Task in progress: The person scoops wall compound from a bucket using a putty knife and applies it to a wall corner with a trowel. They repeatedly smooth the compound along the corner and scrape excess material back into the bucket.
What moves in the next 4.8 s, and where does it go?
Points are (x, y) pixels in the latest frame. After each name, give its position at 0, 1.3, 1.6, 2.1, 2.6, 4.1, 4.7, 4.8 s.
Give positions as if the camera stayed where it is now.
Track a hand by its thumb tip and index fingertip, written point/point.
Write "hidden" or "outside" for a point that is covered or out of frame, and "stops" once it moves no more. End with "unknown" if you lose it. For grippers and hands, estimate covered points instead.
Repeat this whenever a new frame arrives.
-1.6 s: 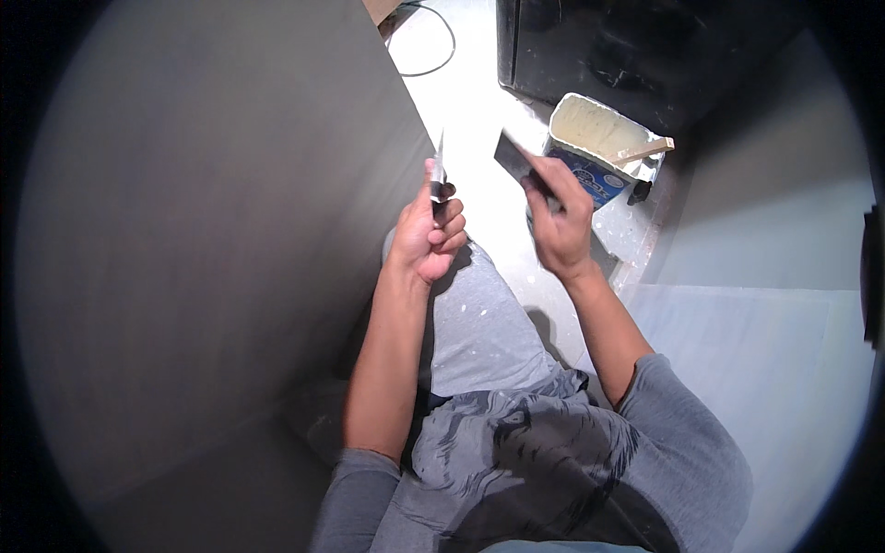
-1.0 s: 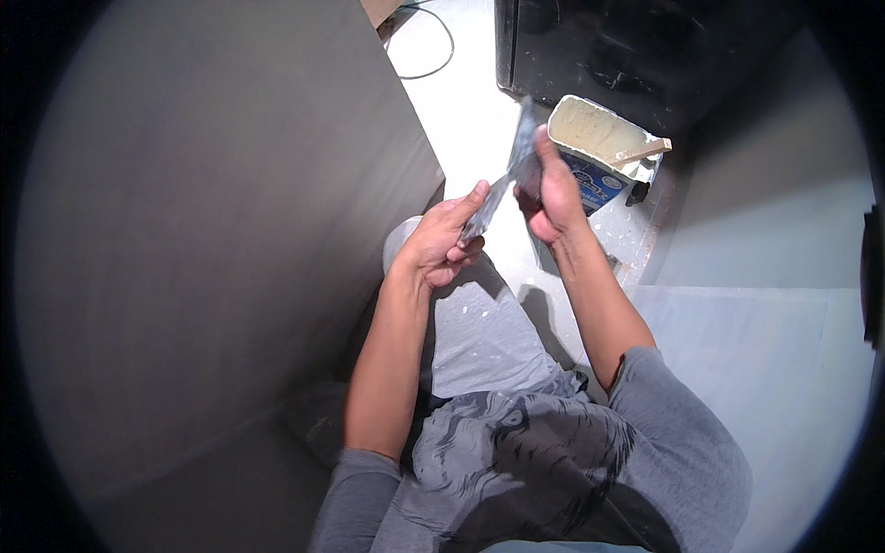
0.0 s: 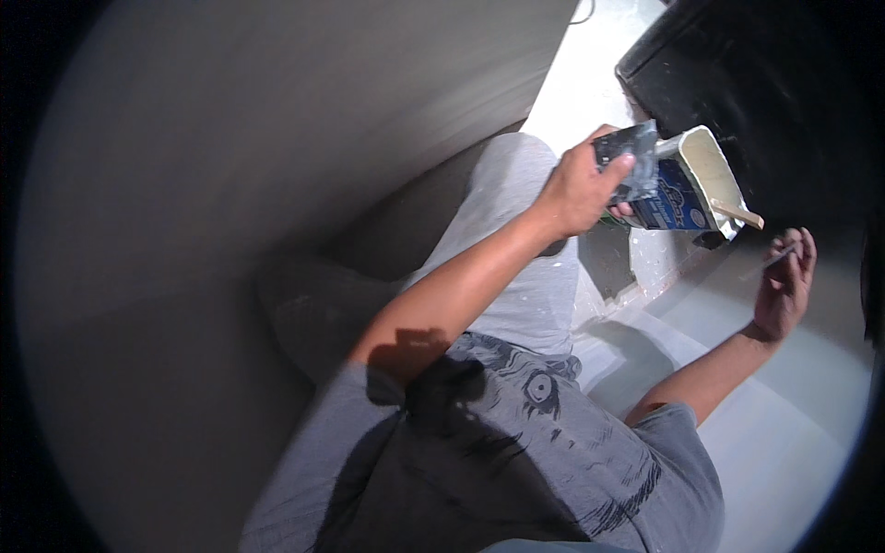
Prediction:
dark stained square metal scraper: (626, 163) (641, 163) (649, 136) (704, 151) (707, 125) (708, 86) (652, 120) (651, 114)
grey rectangular metal scraper: (774, 260) (718, 217) (758, 268) (792, 360) (781, 351) (783, 359) (768, 315) (752, 283)
wooden stir stick: (737, 214) (714, 169) (743, 202) (789, 241) (771, 208) (763, 208) (757, 217) (739, 208)
left hand: (632, 158)/(633, 154) (636, 138)/(645, 150) (650, 117)/(657, 129) (704, 117)/(707, 142) (696, 89)/(711, 117) (698, 70)/(705, 95) (631, 91)/(644, 111) (624, 82)/(640, 102)
right hand: (792, 257)/(794, 230) (728, 166)/(725, 170) (783, 214)/(771, 210) (836, 323)/(826, 301) (819, 299)/(809, 278) (820, 312)/(812, 284) (803, 256)/(791, 249) (788, 231)/(776, 232)

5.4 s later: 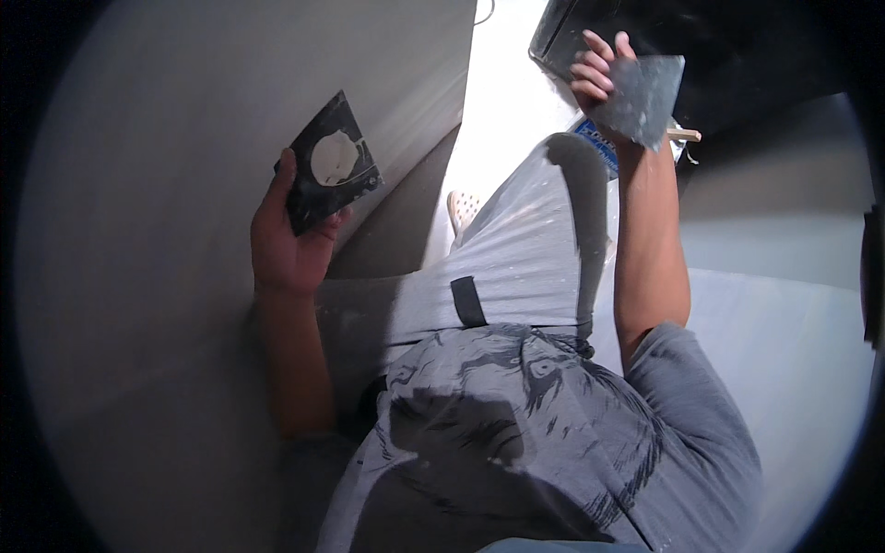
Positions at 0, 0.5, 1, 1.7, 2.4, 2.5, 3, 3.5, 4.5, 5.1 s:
dark stained square metal scraper: (329, 163) (334, 228) (371, 206) (403, 219) (324, 271) (330, 272) (341, 274) (340, 270) (318, 270) (322, 273)
grey rectangular metal scraper: (639, 100) (467, 197) (428, 205) (460, 166) (476, 120) (475, 115) (472, 102) (455, 118) (413, 185) (471, 105)
left hand: (284, 160)/(316, 151) (302, 242)/(314, 220) (381, 231)/(365, 201) (367, 244)/(393, 210) (324, 288)/(317, 283) (330, 287)/(323, 281) (337, 289)/(334, 287) (335, 286)/(329, 283) (325, 284)/(319, 278) (325, 290)/(322, 285)
right hand: (615, 41)/(578, 48) (467, 169)/(451, 173) (455, 191)/(433, 191) (465, 161)/(450, 166) (482, 132)/(484, 122) (482, 128)/(485, 115) (475, 115)/(479, 101) (457, 135)/(455, 119) (418, 200)/(424, 198) (472, 120)/(472, 108)

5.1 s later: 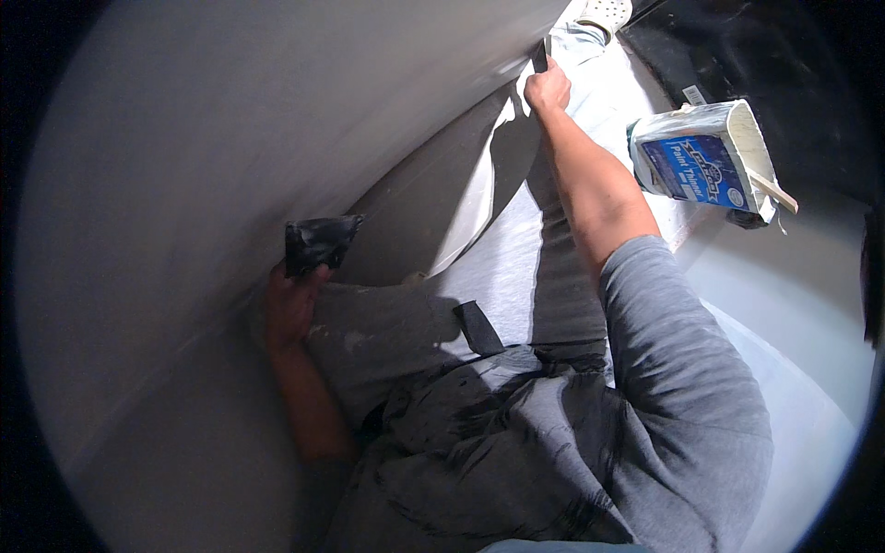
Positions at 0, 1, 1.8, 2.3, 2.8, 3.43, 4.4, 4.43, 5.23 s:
dark stained square metal scraper: (321, 243) (290, 238) (387, 222) (411, 240) (329, 234) (363, 234) (364, 237) (363, 237) (353, 216)
grey rectangular metal scraper: (541, 55) (337, 203) (456, 175) (498, 216) (507, 133) (546, 66) (510, 75) (505, 78) (361, 202)
left hand: (322, 267)/(319, 257) (297, 267)/(289, 243) (365, 249)/(370, 209) (376, 258)/(415, 242) (332, 247)/(338, 224) (348, 253)/(360, 231) (348, 253)/(359, 231) (349, 252)/(359, 230) (337, 236)/(341, 218)
right hand: (539, 74)/(541, 60) (357, 217)/(349, 193) (479, 194)/(467, 169) (508, 192)/(486, 186) (513, 135)/(510, 127) (547, 81)/(550, 73) (505, 94)/(511, 78) (500, 98)/(506, 81) (362, 222)/(366, 212)

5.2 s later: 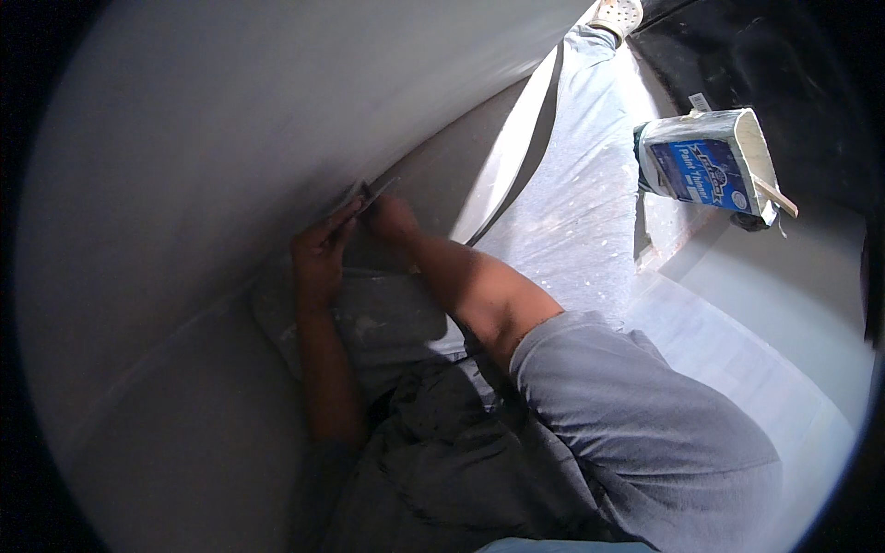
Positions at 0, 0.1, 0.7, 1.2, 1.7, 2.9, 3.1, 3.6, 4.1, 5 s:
dark stained square metal scraper: (365, 205) (359, 203) (344, 230) (340, 206) (323, 200) (433, 227) (422, 232) (372, 229) (378, 234) (376, 239)
grey rectangular metal scraper: (366, 195) (405, 193) (545, 65) (478, 95) (348, 213) (525, 195) (519, 196) (534, 114) (548, 64) (511, 85)
left hand: (348, 225)/(352, 207) (347, 225)/(351, 207) (349, 235)/(354, 217) (341, 219)/(339, 214) (323, 220)/(322, 213) (401, 246)/(425, 222) (382, 258)/(421, 229) (375, 232)/(383, 214) (385, 239)/(387, 226) (386, 241)/(386, 231)
right hand: (367, 215)/(371, 205) (407, 202)/(415, 199) (546, 82)/(549, 69) (473, 119)/(478, 102) (350, 221)/(349, 209) (550, 191)/(513, 167) (545, 194)/(503, 168) (545, 124)/(536, 108) (551, 83)/(551, 72) (511, 100)/(515, 83)

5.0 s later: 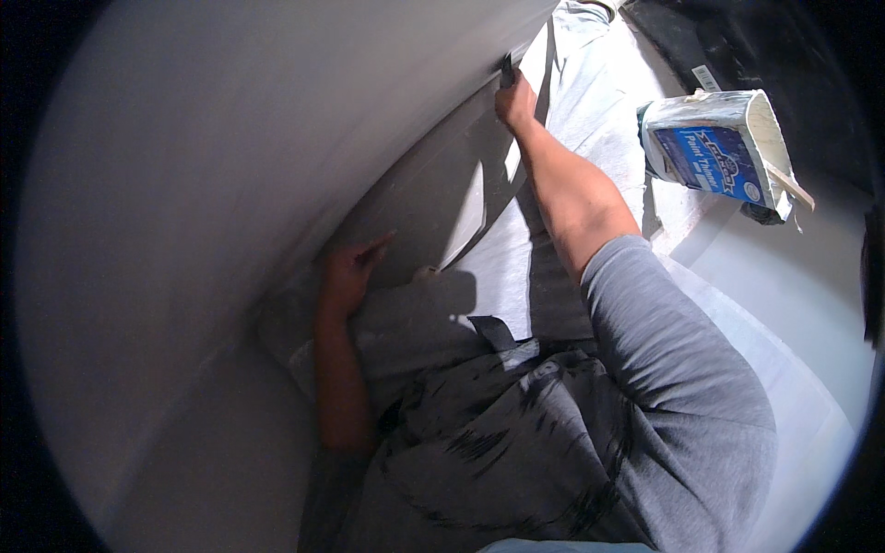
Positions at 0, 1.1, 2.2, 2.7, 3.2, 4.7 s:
dark stained square metal scraper: (373, 249) (347, 234) (601, 109) (503, 237) (622, 259) (558, 227)
grey rectangular metal scraper: (506, 72) (513, 120) (627, 246) (789, 433) (788, 70) (756, 145)
left hand: (383, 251)/(383, 239) (323, 254)/(329, 226) (594, 312)/(545, 146) (451, 193)/(539, 217) (573, 222)/(637, 281) (573, 252)/(551, 169)
right hand: (508, 87)/(511, 69) (521, 147)/(519, 112) (615, 265)/(656, 221) (709, 449)/(743, 521) unknown

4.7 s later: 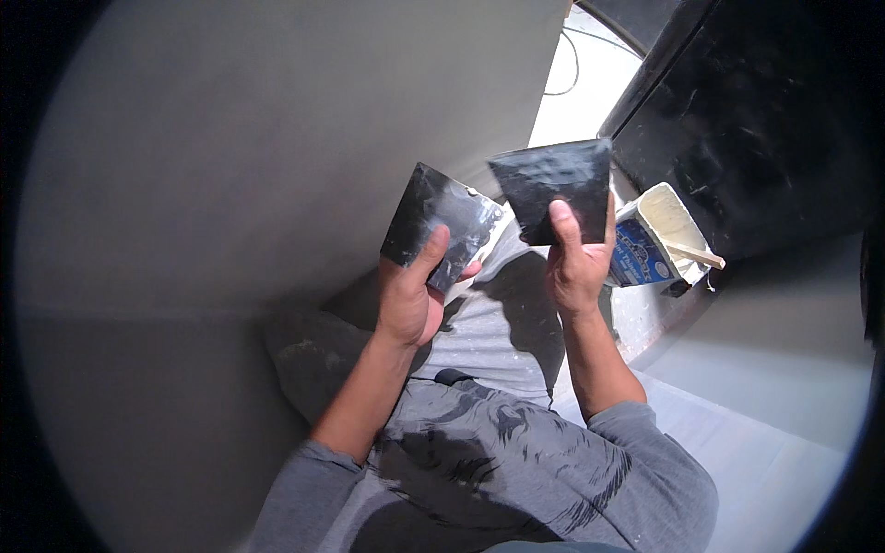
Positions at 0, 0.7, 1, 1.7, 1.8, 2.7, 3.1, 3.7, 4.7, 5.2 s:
dark stained square metal scraper: (441, 225) (453, 236) (458, 232) (457, 234) (459, 236) (456, 208) (469, 225) (489, 214) (594, 190) (602, 199)
grey rectangular metal scraper: (556, 189) (532, 218) (541, 204) (527, 245) (521, 273) (573, 192) (527, 178) (529, 274) (748, 296) (673, 277)
wooden stir stick: (696, 254) (696, 254) (696, 254) (696, 254) (696, 254) (696, 254) (696, 254) (696, 254) (696, 254) (680, 231)
left hand: (440, 227)/(446, 208) (460, 234)/(472, 220) (459, 227)/(478, 217) (464, 232)/(467, 219) (463, 228)/(468, 215) (435, 196)/(461, 216) (443, 212)/(472, 240) (463, 198)/(487, 222) (587, 187)/(598, 196) (594, 193)/(599, 197)
right hand: (561, 203)/(569, 177) (512, 235)/(521, 201) (523, 218)/(541, 197) (504, 260)/(497, 243) (505, 272)/(498, 256) (571, 211)/(575, 169) (529, 199)/(534, 169) (547, 223)/(516, 222) (765, 295)/(765, 282) (679, 225)/(681, 228)

